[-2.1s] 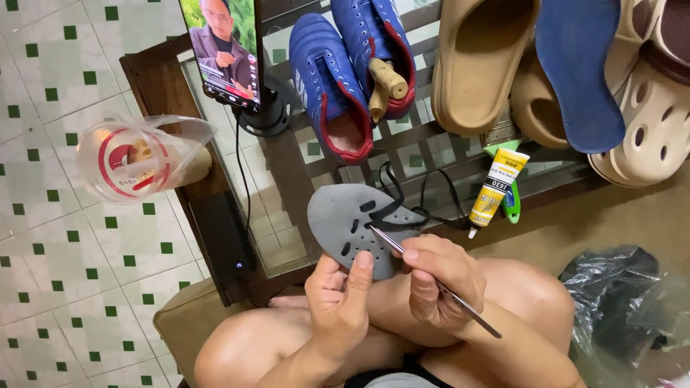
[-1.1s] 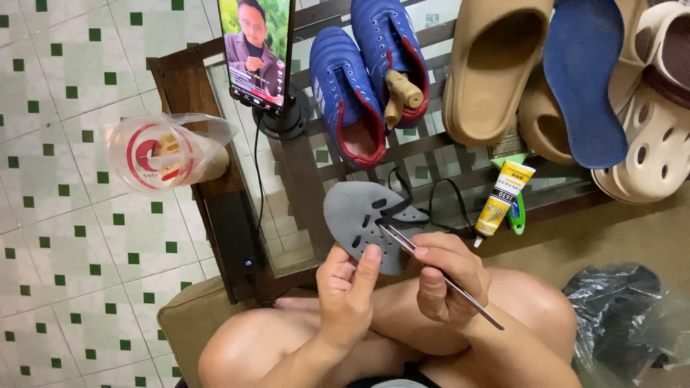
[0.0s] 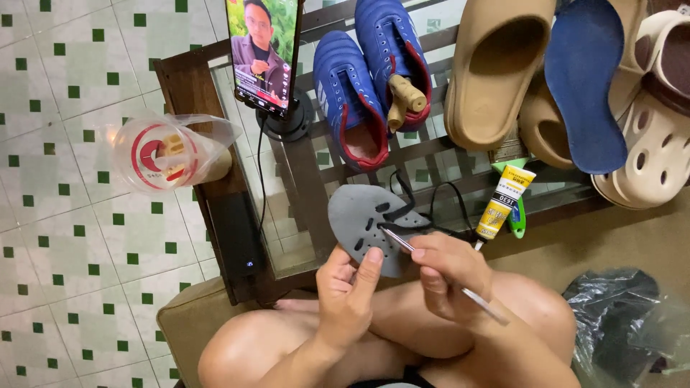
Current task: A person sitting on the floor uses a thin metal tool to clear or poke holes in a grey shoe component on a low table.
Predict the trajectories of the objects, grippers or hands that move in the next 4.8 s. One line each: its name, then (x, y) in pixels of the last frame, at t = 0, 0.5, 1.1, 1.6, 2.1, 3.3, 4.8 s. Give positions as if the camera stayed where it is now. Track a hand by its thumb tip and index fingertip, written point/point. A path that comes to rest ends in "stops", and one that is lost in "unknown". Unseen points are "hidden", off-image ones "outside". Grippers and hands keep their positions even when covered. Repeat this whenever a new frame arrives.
grey perforated shoe piece with black lace: (370, 226) (382, 239) (381, 241) (381, 240) (388, 239) (416, 271) (373, 239)
metal tweezers: (443, 274) (466, 261) (463, 260) (464, 264) (452, 278) (463, 210) (445, 245)
left hand: (377, 259)/(382, 240) (373, 263)/(386, 251) (374, 264)/(385, 251) (377, 265)/(388, 252) (381, 266)/(390, 251) (390, 283)/(405, 256) (364, 262)/(388, 243)
right hand: (424, 267)/(421, 257) (456, 270)/(441, 254) (449, 266)/(433, 256) (439, 264)/(429, 257) (422, 272)/(418, 262) (464, 212)/(457, 230) (435, 248)/(423, 245)

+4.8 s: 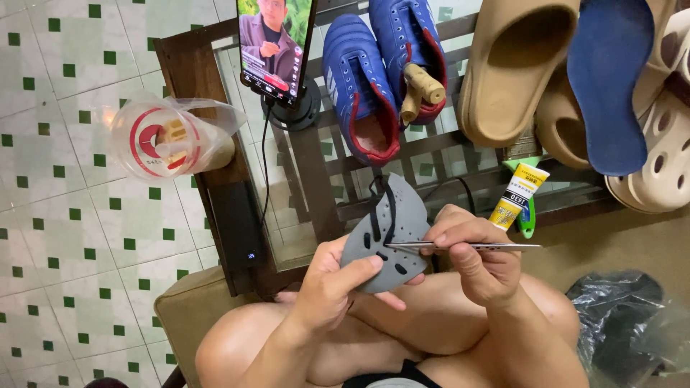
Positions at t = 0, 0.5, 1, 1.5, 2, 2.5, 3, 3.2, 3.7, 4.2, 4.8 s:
grey perforated shoe piece with black lace: (386, 237) (381, 235) (386, 237) (385, 237) (384, 239) (387, 234) (384, 237) (384, 237) (385, 234) (393, 258) (379, 234)
metal tweezers: (464, 247) (459, 258) (473, 254) (466, 253) (464, 259) (479, 259) (467, 256) (466, 257) (457, 271) (474, 228) (460, 239)
left hand: (377, 261)/(402, 242) (375, 265)/(391, 239) (380, 266)/(394, 245) (378, 266)/(394, 244) (379, 267)/(395, 246) (379, 263)/(393, 242) (378, 267)/(396, 245) (378, 266)/(394, 244) (379, 265)/(393, 246) (380, 267)/(384, 257) (379, 253)/(382, 245)
right hand: (453, 249)/(440, 245) (438, 262)/(428, 256) (456, 260)/(446, 254) (451, 257)/(439, 251) (445, 260)/(436, 255) (460, 263)/(448, 255) (452, 259)/(440, 253) (450, 258)/(440, 252) (431, 269)/(426, 264) (475, 231)/(462, 229) (458, 243)/(447, 234)

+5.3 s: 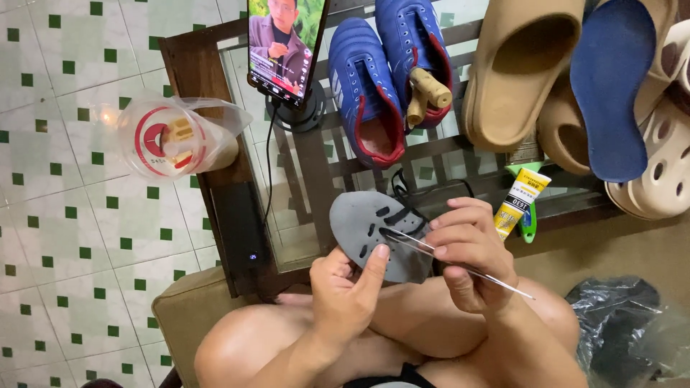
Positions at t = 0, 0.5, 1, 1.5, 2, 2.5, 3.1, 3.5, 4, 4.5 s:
grey perforated shoe piece with black lace: (377, 235) (382, 236) (381, 236) (382, 237) (384, 240) (387, 236) (387, 243) stops
metal tweezers: (458, 264) (458, 269) (455, 274) (458, 269) (465, 260) (451, 277) (456, 280) (457, 283) (459, 287) (464, 284)
right hand: (445, 269)/(436, 256) (441, 273)/(435, 262) (436, 275)/(431, 264) (439, 269)/(435, 263) (453, 262)/(443, 253) (429, 269)/(427, 263) (438, 278)/(438, 267) (438, 280)/(438, 272) (436, 276)/(435, 269) (448, 286)/(447, 273)

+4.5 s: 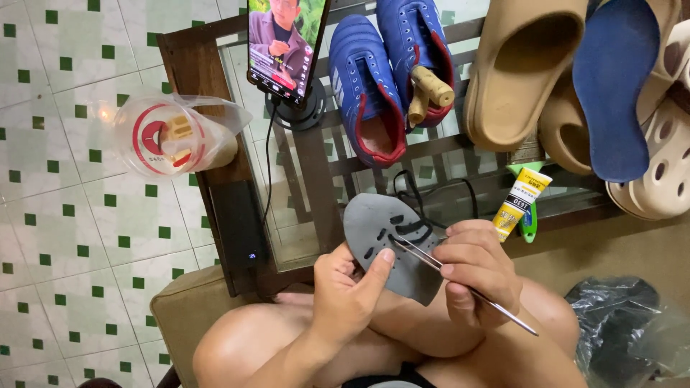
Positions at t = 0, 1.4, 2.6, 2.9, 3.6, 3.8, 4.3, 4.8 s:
metal tweezers: (465, 285) (462, 281) (462, 292) (466, 286) (466, 286) (463, 291) (485, 287) (457, 278)
left hand: (386, 259)/(393, 251) (389, 260)/(396, 254) (383, 266)/(392, 257) (384, 267)/(393, 257) (385, 265)/(392, 266) (385, 264)/(393, 262) (388, 265)/(383, 234) (361, 252)/(367, 251)
right hand: (448, 286)/(447, 273) (439, 272)/(440, 266) (439, 295)/(438, 280) (445, 287)/(443, 276) (445, 281)/(442, 275) (436, 282)/(434, 275) (470, 286)/(459, 273) (440, 277)/(431, 262)

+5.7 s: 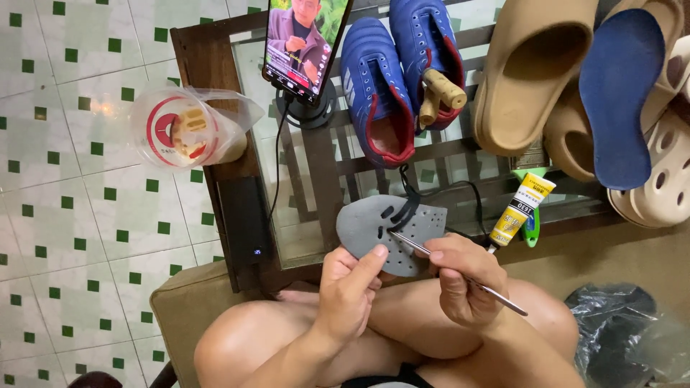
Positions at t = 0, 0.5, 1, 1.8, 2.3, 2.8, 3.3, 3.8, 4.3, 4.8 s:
left hand: (377, 254)/(382, 267) (378, 254)/(385, 266) (381, 257)/(396, 263) (376, 252)/(382, 265) (379, 254)/(391, 259) (385, 256)/(405, 257) (379, 251)/(392, 253) (380, 253)/(396, 256) (384, 256)/(403, 259) (381, 253)/(395, 259)
right hand: (439, 267)/(435, 258) (444, 271)/(439, 260) (440, 268)/(435, 260) (450, 274)/(445, 260) (450, 273)/(445, 262) (443, 266)/(442, 258) (451, 272)/(447, 261) (453, 274)/(448, 262) (444, 269)/(442, 260) (455, 272)/(451, 261)

